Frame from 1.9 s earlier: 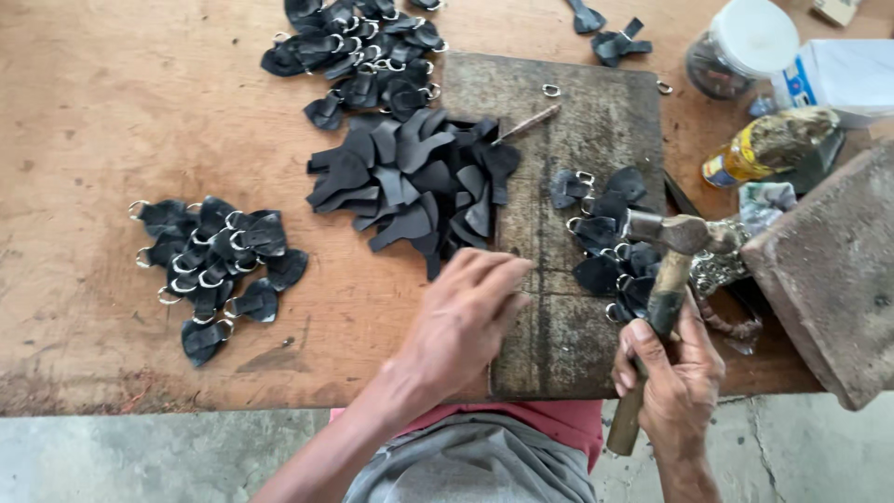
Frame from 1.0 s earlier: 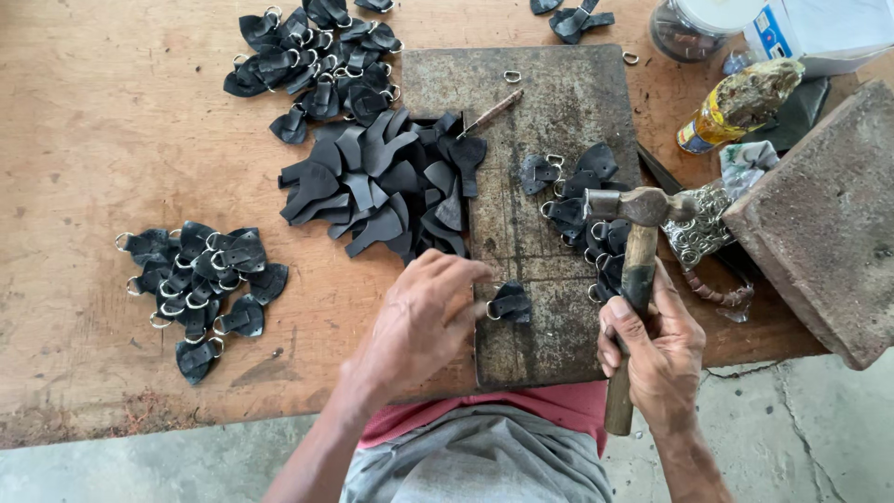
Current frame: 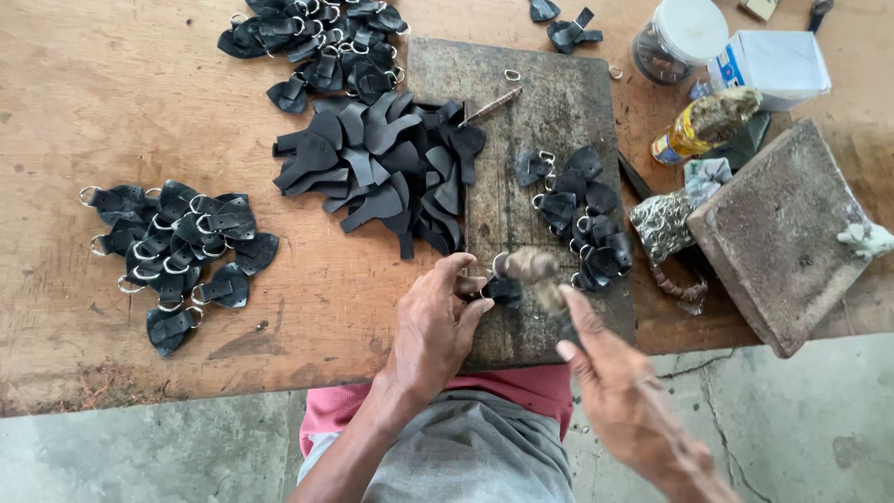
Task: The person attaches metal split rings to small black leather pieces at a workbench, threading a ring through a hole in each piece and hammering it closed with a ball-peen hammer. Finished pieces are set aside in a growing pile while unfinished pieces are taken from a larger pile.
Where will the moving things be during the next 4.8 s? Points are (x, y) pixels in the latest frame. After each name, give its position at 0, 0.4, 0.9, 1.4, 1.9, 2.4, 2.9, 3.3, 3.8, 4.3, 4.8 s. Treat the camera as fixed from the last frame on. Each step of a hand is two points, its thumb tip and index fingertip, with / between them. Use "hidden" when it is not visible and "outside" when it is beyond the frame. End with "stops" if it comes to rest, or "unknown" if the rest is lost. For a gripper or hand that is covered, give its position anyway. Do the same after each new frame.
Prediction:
ball-peen hammer: (555, 299) (733, 335) (673, 324) (567, 276) (584, 253) (645, 246) (620, 243) (614, 240) (553, 328) (563, 313) (602, 310)
black leather piece with ring: (503, 291) (504, 282) (508, 284) (374, 276) (292, 236) (203, 194) stops
black leather piece with ring: (531, 168) (531, 168) (531, 168) (531, 168) (531, 168) (520, 207) (509, 244) (508, 280) (510, 298) (506, 293) (528, 305)
small metal D-ring: (546, 156) (546, 156) (546, 156) (546, 156) (546, 156) (549, 160) (530, 199) stops
left hand: (485, 303)/(471, 257) (495, 302)/(473, 258) (497, 304)/(472, 262) (367, 296)/(355, 256) (286, 236)/(245, 193) (508, 216)/(548, 172) (504, 260)/(512, 219) (489, 262)/(471, 269) (485, 296)/(474, 284) (490, 306)/(486, 277) (507, 305)/(511, 291)
right hand: (578, 352)/(587, 286) (634, 372)/(657, 339) (629, 362)/(669, 293) (567, 324)/(577, 269) (575, 295)/(584, 250) (615, 290)/(625, 250) (594, 291)/(605, 249) (589, 288)/(597, 246) (571, 384)/(579, 323) (580, 364)/(585, 306) (608, 370)/(623, 306)

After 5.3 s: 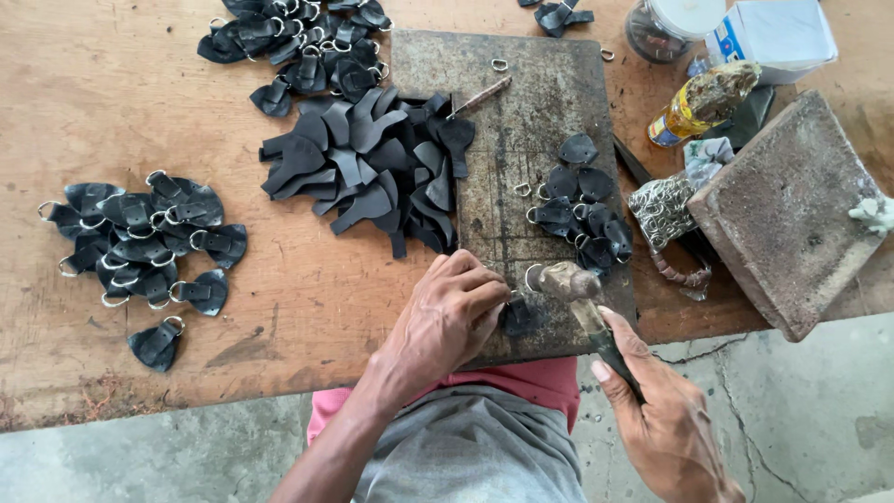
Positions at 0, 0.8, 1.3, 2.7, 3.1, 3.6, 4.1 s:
ball-peen hammer: (587, 313) (567, 317) (676, 304) (567, 292) (546, 272) (625, 243) (633, 240)
black leather piece with ring: (518, 314) (513, 296) (509, 284) (510, 286) (341, 272) (280, 266) (218, 261)
left hand: (497, 313)/(511, 295) (507, 306)/(510, 286) (497, 304)/(482, 271) (497, 295)/(473, 264) (342, 293)/(331, 266) (298, 257)/(270, 202) (534, 200)/(540, 185)
right hand: (598, 366)/(610, 308) (583, 365)/(588, 302) (652, 353)/(684, 293) (591, 352)/(596, 287) (550, 322)/(561, 269) (601, 286)/(622, 232) (605, 291)/(629, 240)

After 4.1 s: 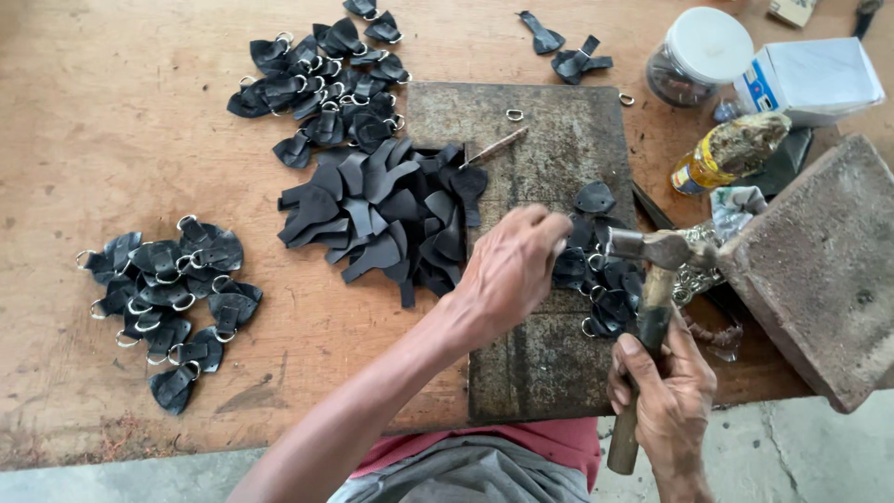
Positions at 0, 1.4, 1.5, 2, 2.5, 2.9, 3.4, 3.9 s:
ball-peen hammer: (657, 288) (590, 348) (620, 345) (587, 324) (594, 340) (621, 352) (587, 294) (606, 291)
black leather piece with ring: (577, 232) (514, 329) (514, 329) (518, 326) (520, 325) (522, 327) (416, 323) (230, 309)
left hand: (551, 243)/(558, 228) (496, 340)/(487, 274) (498, 339)/(479, 276) (507, 331)/(475, 274) (508, 333)/(485, 280) (506, 335)/(479, 281) (401, 347)/(409, 316) (299, 321)/(293, 284)
right hand: (626, 341)/(652, 287) (605, 413)/(616, 346) (632, 414)/(649, 344) (612, 385)/(623, 312) (624, 396)/(646, 338) (620, 399)/(647, 334) (582, 345)/(592, 291) (593, 344)/(605, 287)

